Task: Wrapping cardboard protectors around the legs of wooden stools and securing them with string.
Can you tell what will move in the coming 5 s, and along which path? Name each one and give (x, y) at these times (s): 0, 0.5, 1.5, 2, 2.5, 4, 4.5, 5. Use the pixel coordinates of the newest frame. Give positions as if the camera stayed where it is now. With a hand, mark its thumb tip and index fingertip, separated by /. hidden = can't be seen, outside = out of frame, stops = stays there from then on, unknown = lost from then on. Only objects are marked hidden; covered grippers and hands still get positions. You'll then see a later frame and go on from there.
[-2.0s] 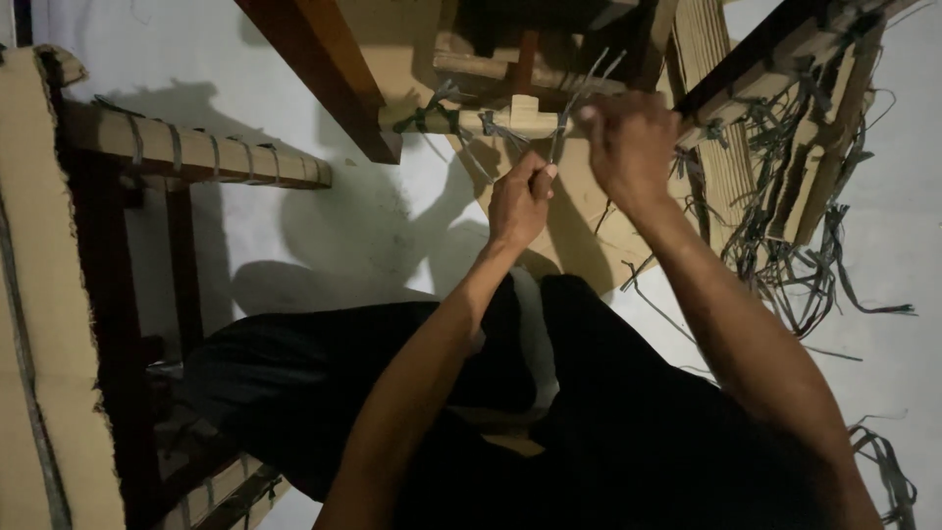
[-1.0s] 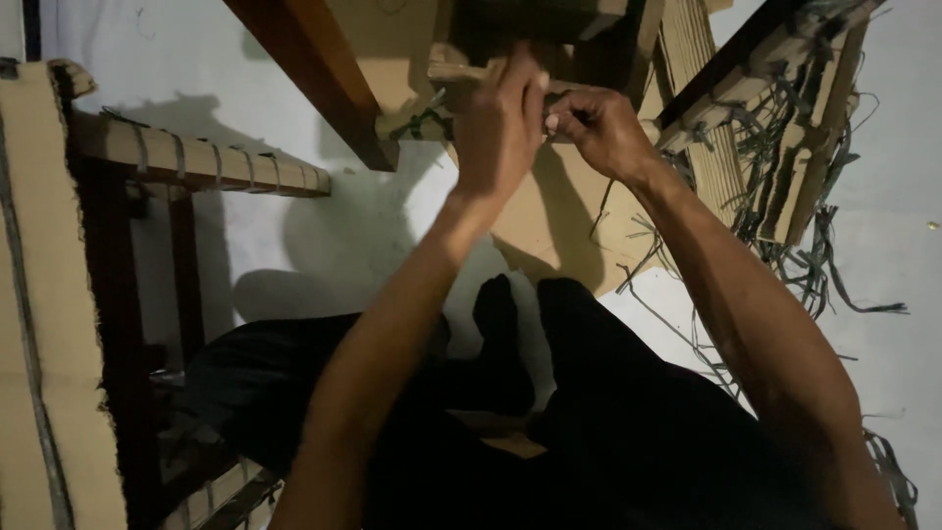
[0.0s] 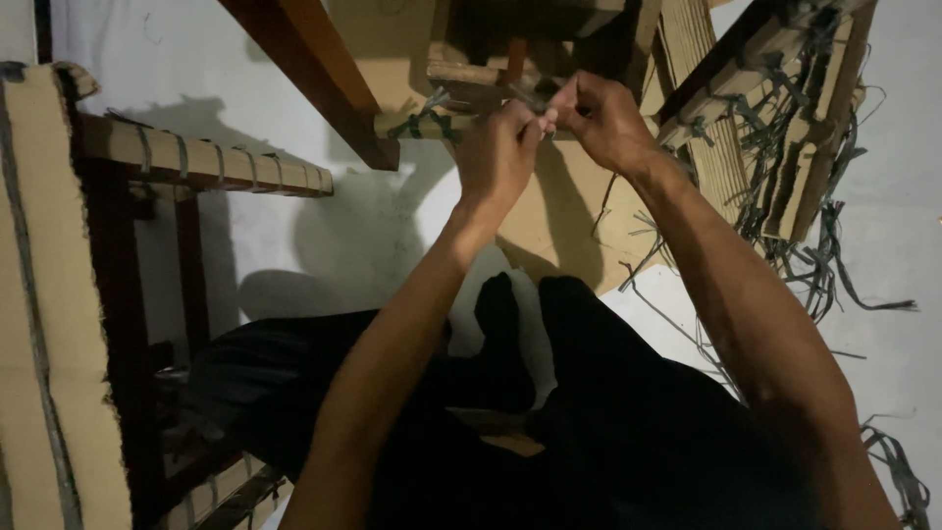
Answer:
short grey raffia string: (543, 115) (556, 103) (555, 130) (555, 108) (558, 125) (556, 133) stops
short grey raffia string: hidden hidden hidden hidden hidden hidden (707, 256) (680, 277)
thin string scrap: hidden hidden hidden hidden hidden (660, 216) (603, 259) (576, 270)
left hand: (539, 120)/(535, 128) (560, 107)/(555, 84) (550, 126)/(547, 94) (548, 119)/(543, 95) (556, 108)/(556, 100) unknown
right hand: (557, 106)/(558, 108) (560, 106)/(559, 109) (561, 132)/(567, 130) (559, 135)/(558, 116) (571, 118)/(575, 105) (675, 222)/(699, 215) (643, 292)/(635, 284) (691, 276)/(689, 269)

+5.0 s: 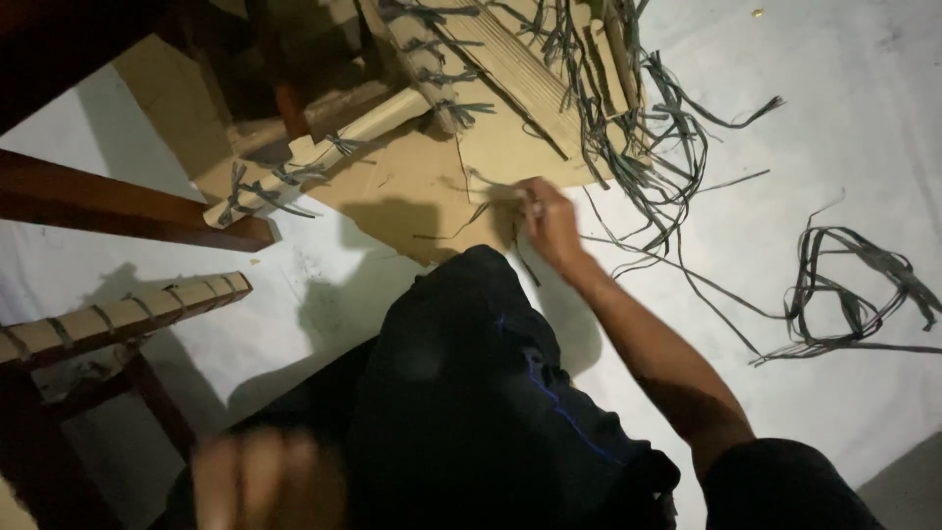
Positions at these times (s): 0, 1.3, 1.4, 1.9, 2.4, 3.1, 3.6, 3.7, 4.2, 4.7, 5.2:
short grey raffia string: (515, 199) (401, 154) (401, 155) (383, 144) (381, 120) (382, 132) (398, 141) stops
left hand: (235, 422)/(241, 424) (386, 114)/(382, 114) (386, 114)/(384, 113) (373, 95)/(372, 94) (375, 131)/(375, 122) (371, 99)/(365, 109) (389, 116)/(374, 125) (389, 117)/(374, 126) (376, 113)/(372, 122) (371, 110)/(374, 124) (385, 112)/(369, 117)
right hand: (523, 192)/(520, 187) (398, 142)/(401, 151) (395, 144)/(403, 155) (402, 158)/(397, 170) (369, 64)/(381, 78) (412, 118)/(405, 132) (403, 122)/(398, 137) (403, 126)/(401, 140) (404, 129)/(405, 143) (400, 130)/(396, 139) (402, 127)/(398, 136)

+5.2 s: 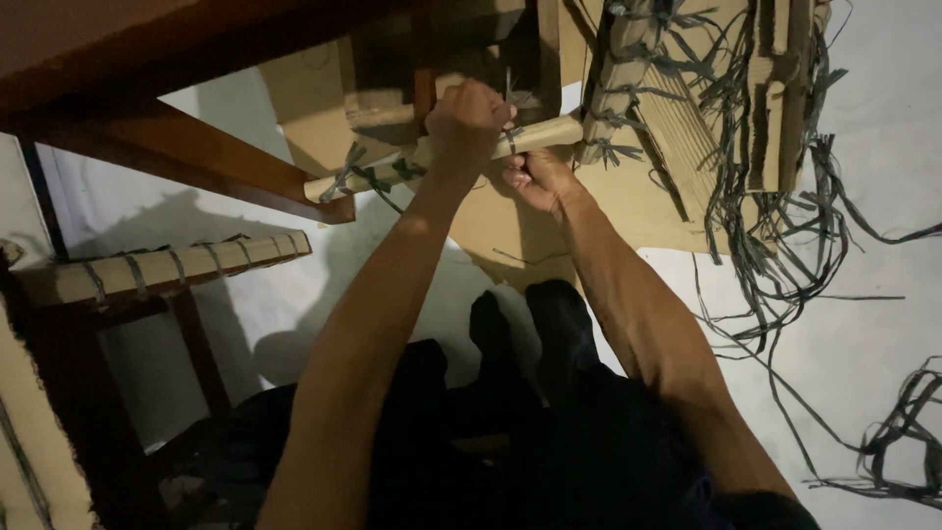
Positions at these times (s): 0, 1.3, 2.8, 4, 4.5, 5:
short grey raffia string: (511, 141) (516, 142) (507, 129) stops
left hand: (511, 106)/(494, 106) (505, 88)/(495, 104) (506, 137)/(500, 138) (513, 114)/(514, 95) (510, 135)/(509, 128) (505, 119)/(511, 97)
right hand: (518, 124)/(511, 132) (521, 170)/(519, 176) (523, 115)/(524, 119) (516, 118)/(520, 119) (517, 110)/(521, 124) (517, 126)/(524, 125)

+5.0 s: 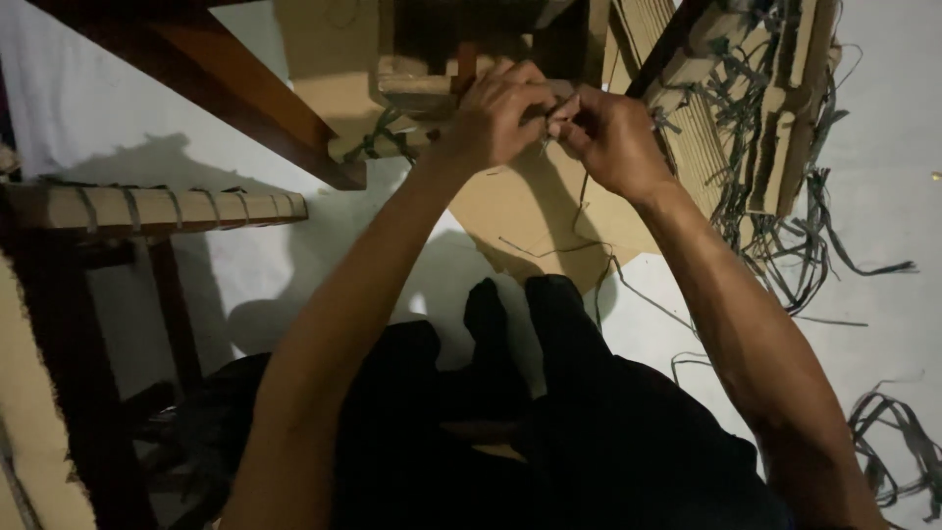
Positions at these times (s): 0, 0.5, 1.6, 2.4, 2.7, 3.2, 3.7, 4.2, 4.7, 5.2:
short grey raffia string: (549, 124) (547, 120) (588, 138) stops
wide grey raffia string: hidden hidden (616, 299) (640, 236) (644, 242) (686, 304) (595, 212) (560, 146) (576, 145) (599, 145)
left hand: (541, 115)/(550, 94) (566, 85)/(558, 85) (500, 195)/(495, 187) (579, 276)/(585, 261) (605, 269)/(608, 269) (546, 292)/(536, 290) (548, 168)/(543, 166) (572, 104)/(567, 99) (587, 50)/(574, 44) (582, 121)/(582, 114)
right hand: (556, 123)/(561, 123) (561, 115)/(570, 109) (623, 267)/(624, 260) (617, 300)/(620, 300) (634, 292)/(623, 280) (879, 313)/(835, 304) (625, 227)/(615, 224) (552, 137)/(547, 147) (571, 186)/(556, 194) (607, 192)/(594, 197)

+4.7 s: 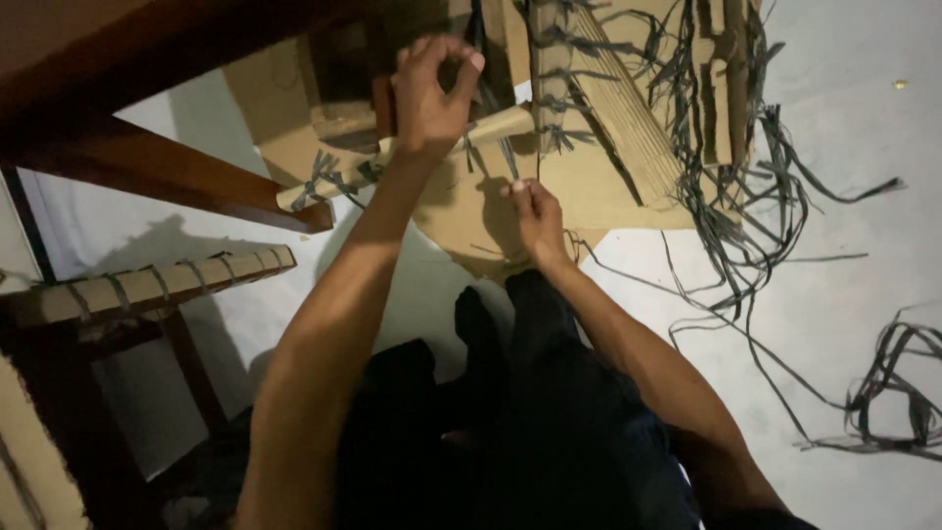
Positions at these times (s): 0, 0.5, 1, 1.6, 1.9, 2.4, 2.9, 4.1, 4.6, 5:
wide grey raffia string: (505, 144) (517, 141) (511, 119) (503, 95) (538, 98) (508, 129) (515, 139) (508, 144) stops
left hand: (477, 57)/(466, 55) (496, 122)/(496, 116) (518, 157)/(517, 140) (520, 128)/(521, 102) (513, 101)/(505, 88) (502, 96)/(497, 94) (503, 96)/(493, 107) (508, 115)/(498, 103) (508, 129)/(496, 110) (500, 121)/(486, 101)
right hand: (518, 183)/(509, 193) (532, 184)/(525, 191) (530, 66)/(523, 64) (519, 31)/(498, 21) (571, 125)/(553, 118) (508, 143)/(507, 146) (518, 229)/(513, 244) (526, 143)/(514, 145) (521, 147)/(501, 151) (510, 151)/(500, 145)

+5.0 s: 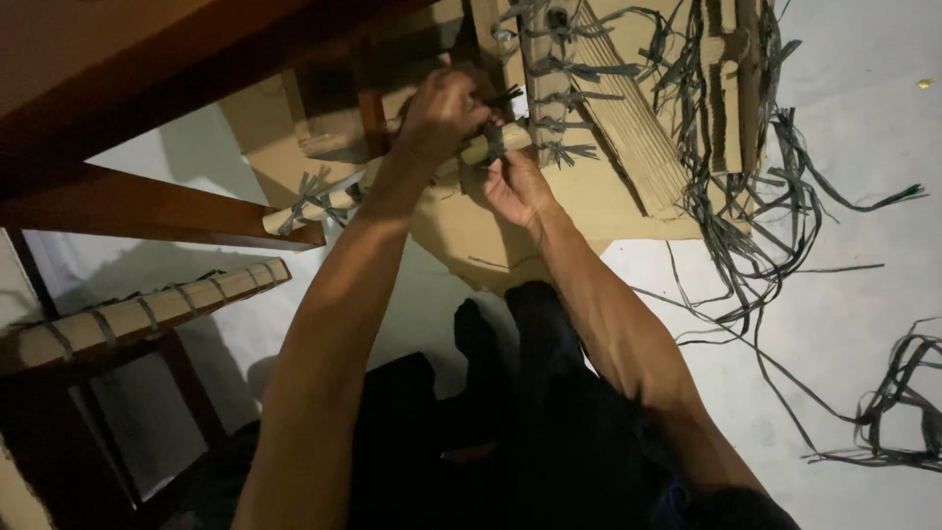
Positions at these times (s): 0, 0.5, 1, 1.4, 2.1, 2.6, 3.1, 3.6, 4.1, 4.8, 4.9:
wide grey raffia string: (493, 140) (494, 142) (495, 138) (500, 137) (512, 140) (495, 139) (487, 135) (496, 133) (506, 153) (502, 139) (503, 139)
left hand: (486, 112)/(469, 92) (484, 113)/(468, 97) (459, 71)/(454, 57) (490, 58)/(492, 73) (503, 163)/(509, 158) (473, 163)/(480, 138) (487, 160)/(498, 140) (494, 161)/(500, 141) (521, 160)/(505, 110) (470, 164)/(470, 163) (468, 154)/(468, 153)
right hand: (499, 141)/(489, 136) (494, 143)/(485, 143) (510, 128)/(490, 137) (535, 176)/(523, 169) (536, 149)/(525, 137) (512, 144)/(506, 141) (494, 167)/(480, 165) (490, 151)/(485, 149) (498, 167)/(505, 157) (525, 129)/(518, 139) (524, 129)/(519, 141)

